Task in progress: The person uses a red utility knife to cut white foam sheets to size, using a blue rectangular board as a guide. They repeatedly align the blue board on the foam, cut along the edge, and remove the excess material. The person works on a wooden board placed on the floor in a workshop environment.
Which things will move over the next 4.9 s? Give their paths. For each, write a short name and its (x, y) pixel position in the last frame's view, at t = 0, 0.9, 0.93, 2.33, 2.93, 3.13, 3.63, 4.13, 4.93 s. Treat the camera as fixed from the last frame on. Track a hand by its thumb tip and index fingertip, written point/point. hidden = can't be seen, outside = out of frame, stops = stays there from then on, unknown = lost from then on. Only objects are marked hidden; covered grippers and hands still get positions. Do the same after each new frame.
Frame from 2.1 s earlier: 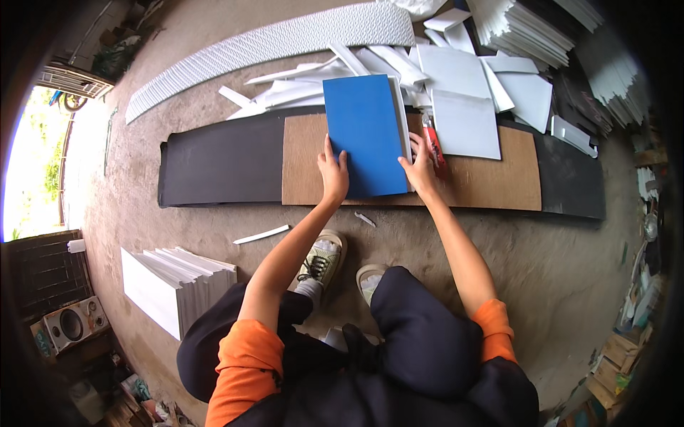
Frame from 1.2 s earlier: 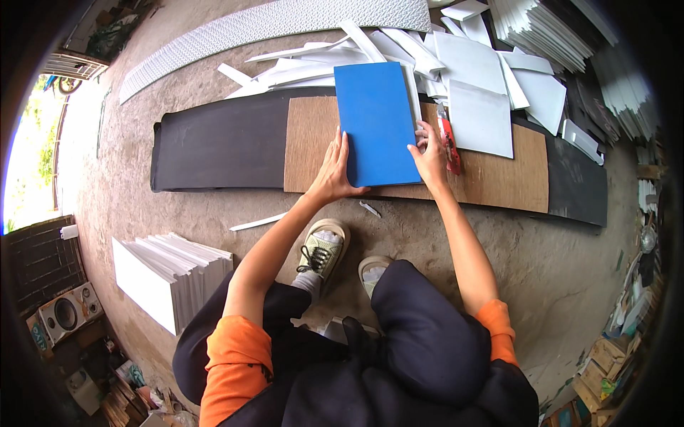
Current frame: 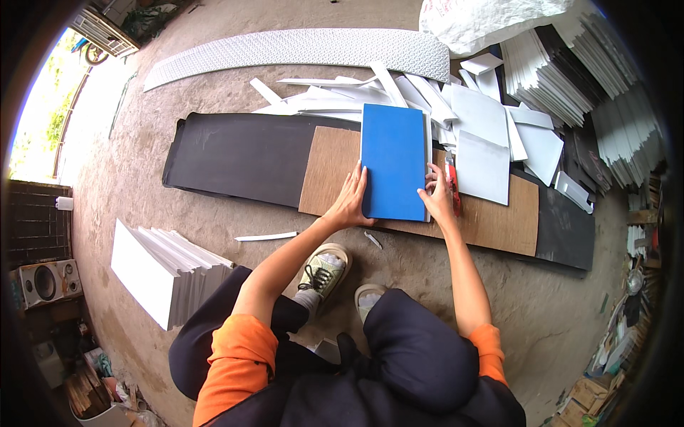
blue rectangular board: (393, 162) (388, 163) (388, 164) (396, 223) (394, 175) (393, 173) (388, 175) (387, 174) (389, 169)
red utility knife: (452, 183) (452, 183) (452, 183) (510, 197) (439, 165) (438, 147) (423, 136) (421, 131) (427, 187)
left hand: (374, 219)/(365, 167) (376, 223)/(364, 170) (376, 224)/(364, 173) (462, 138)/(429, 95) (404, 169)/(398, 143) (408, 168)/(406, 137) (406, 182)/(406, 135) (406, 181)/(405, 135) (405, 179)/(403, 161)
right hand: (420, 191)/(430, 164) (417, 190)/(425, 167) (416, 192)/(425, 168) (513, 161)/(499, 157) (433, 165)/(436, 158) (432, 155)/(437, 148) (421, 145)/(427, 141) (422, 141)/(425, 139) (425, 188)/(425, 186)

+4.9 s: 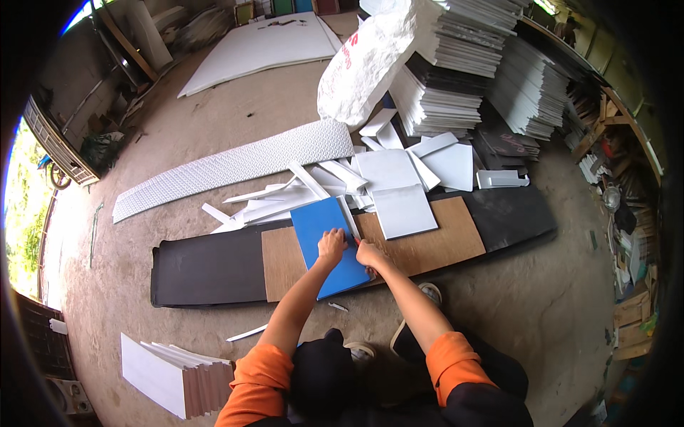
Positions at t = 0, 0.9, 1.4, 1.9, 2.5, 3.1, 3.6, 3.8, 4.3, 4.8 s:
blue rectangular board: (330, 247) (329, 244) (325, 246) (323, 235) (328, 230) (327, 231) (321, 234) (322, 235) (317, 232) (314, 230)
red utility knife: (361, 248) (360, 245) (366, 272) (364, 263) (373, 283) (397, 237) (388, 245) stops
left hand: (346, 249)/(339, 236) (352, 291)/(346, 251) (350, 288)/(343, 250) (348, 278)/(341, 239) (350, 274)/(343, 236) (357, 269)/(342, 238) (321, 262)/(295, 249) (322, 261)/(297, 249) (292, 250)/(281, 243) (292, 246)/(268, 231)
right hand: (362, 250)/(363, 248) (362, 252)/(364, 250) (369, 279)/(372, 277) (369, 269)/(371, 263) (373, 292)/(379, 286) (394, 248)/(401, 240) (350, 250)/(353, 230) (349, 252)/(351, 232) (346, 245)/(344, 226) (354, 240)/(355, 202)

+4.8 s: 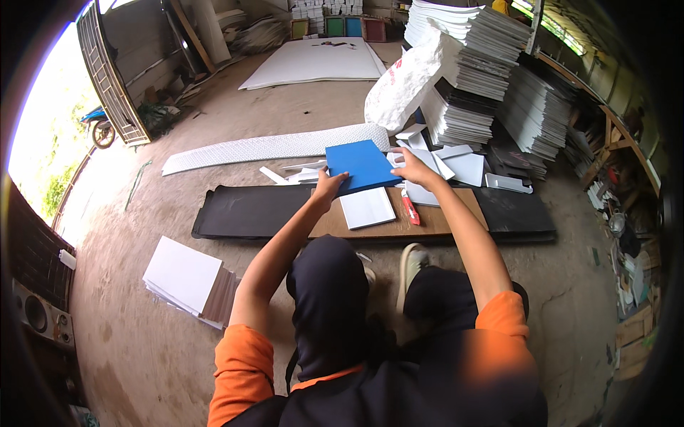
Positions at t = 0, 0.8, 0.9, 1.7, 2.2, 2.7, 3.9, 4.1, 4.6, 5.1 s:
blue rectangular board: (362, 167) (308, 189) stops
red utility knife: (410, 208) (410, 208) (410, 208) (406, 205) (389, 195) (400, 163) (417, 177) (421, 169) (417, 167) (408, 164)
white foam sheet: (367, 206) (367, 206) (367, 206) (360, 207) (363, 208) (367, 173) (368, 185) (370, 184) (366, 178) (371, 178)
left hand: (347, 173)/(327, 168) (308, 216)/(294, 205) (311, 222)/(298, 208) (355, 208)/(337, 194) (350, 201)/(331, 195) (353, 169)/(336, 162) (359, 162)/(358, 146) (372, 165)/(372, 151) (382, 152)/(381, 146) (381, 151)/(383, 145)
right hand: (390, 172)/(392, 151) (334, 213)/(330, 198) (333, 217)/(330, 201) (406, 221)/(413, 206) (384, 204)/(391, 202) (393, 175)/(399, 170) (413, 184)/(420, 167) (421, 182)/(423, 174) (418, 179)/(422, 178) (405, 174)/(412, 177)

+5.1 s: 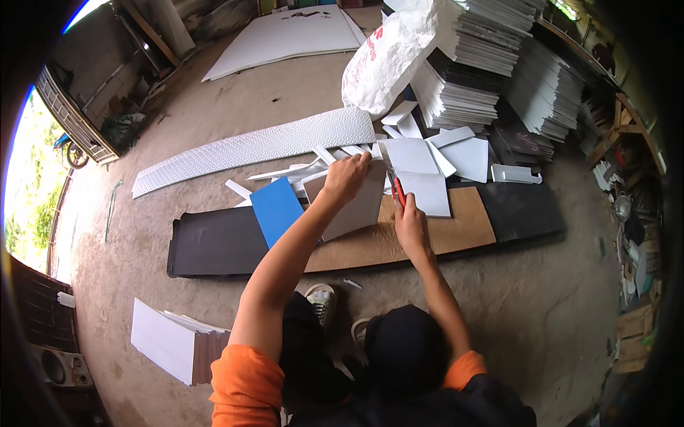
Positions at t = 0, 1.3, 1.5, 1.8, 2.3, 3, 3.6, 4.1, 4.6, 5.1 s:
red utility knife: (398, 190) (386, 190) (384, 191) (383, 186) (385, 193) (382, 187) (383, 198) (382, 190) (381, 190) (384, 199)
left hand: (360, 168)/(362, 158) (369, 163)/(360, 161) (368, 164)/(360, 160) (367, 169)/(360, 163) (369, 170)/(361, 161) (371, 171)/(362, 161) (369, 170)/(369, 158) (376, 172)/(369, 161) (378, 173)/(369, 166) (382, 181)/(370, 174)
right hand: (394, 201)/(402, 202) (386, 203)/(396, 199) (384, 203)/(393, 202) (383, 197)/(390, 195) (390, 204)/(394, 201) (386, 197)/(389, 194) (385, 205)/(391, 207) (386, 200)/(390, 199) (382, 201)/(390, 200) (386, 210)/(390, 207)

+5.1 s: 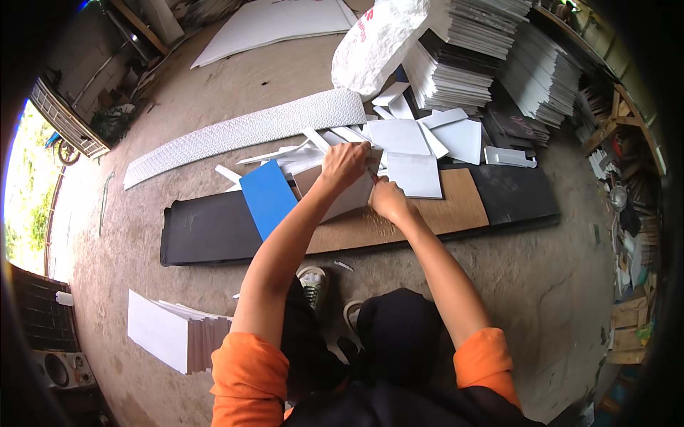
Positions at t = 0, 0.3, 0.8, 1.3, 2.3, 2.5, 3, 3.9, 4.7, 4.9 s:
red utility knife: (375, 179) (371, 181) (376, 189) (371, 189) (370, 183) (369, 187) (366, 190) (366, 203) (370, 215) (367, 214)
right hand: (377, 191)/(382, 188) (374, 189)/(379, 186) (381, 199)/(386, 197) (372, 198)/(376, 198) (370, 193)/(373, 189) (371, 195)/(374, 193) (363, 196)/(369, 199) (367, 210)/(370, 209) (368, 214)/(374, 214) (366, 216)/(371, 215)

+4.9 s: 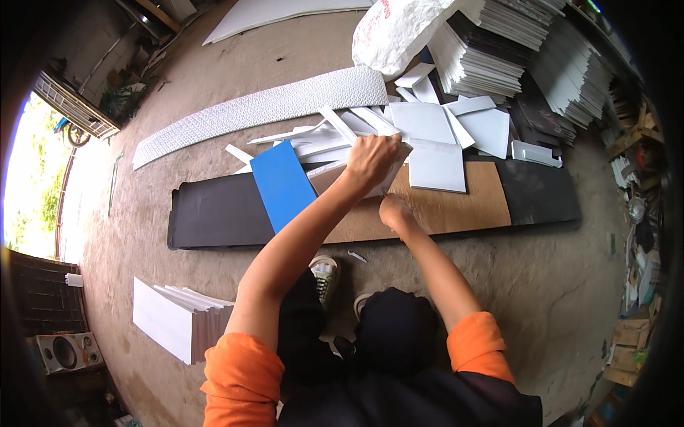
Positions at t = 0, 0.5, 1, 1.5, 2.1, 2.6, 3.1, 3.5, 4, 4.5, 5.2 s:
red utility knife: (388, 204) (385, 207) (389, 218) (419, 200) (411, 197) stops
white foam sheet: (361, 176) (360, 174) (352, 172) (330, 149) (311, 189) (150, 255) (156, 322) stops
left hand: (390, 152)/(390, 143) (392, 151)/(384, 142) (379, 134)/(376, 128) (302, 102)/(290, 101) (283, 224)/(279, 214) (174, 308)/(158, 300) (180, 349)/(170, 349) (205, 286)/(187, 275) (330, 261)/(330, 243) (321, 245)/(322, 230) (352, 126)/(352, 117)
right hand: (386, 206)/(391, 204) (384, 210)/(388, 211) (386, 224)/(393, 224) (417, 209)/(426, 199) (357, 208)/(363, 194) (204, 251)/(199, 222) (179, 307)/(171, 285) (248, 270)/(245, 250) (450, 263)/(456, 251) (410, 220)/(413, 203) (389, 123)/(389, 109)

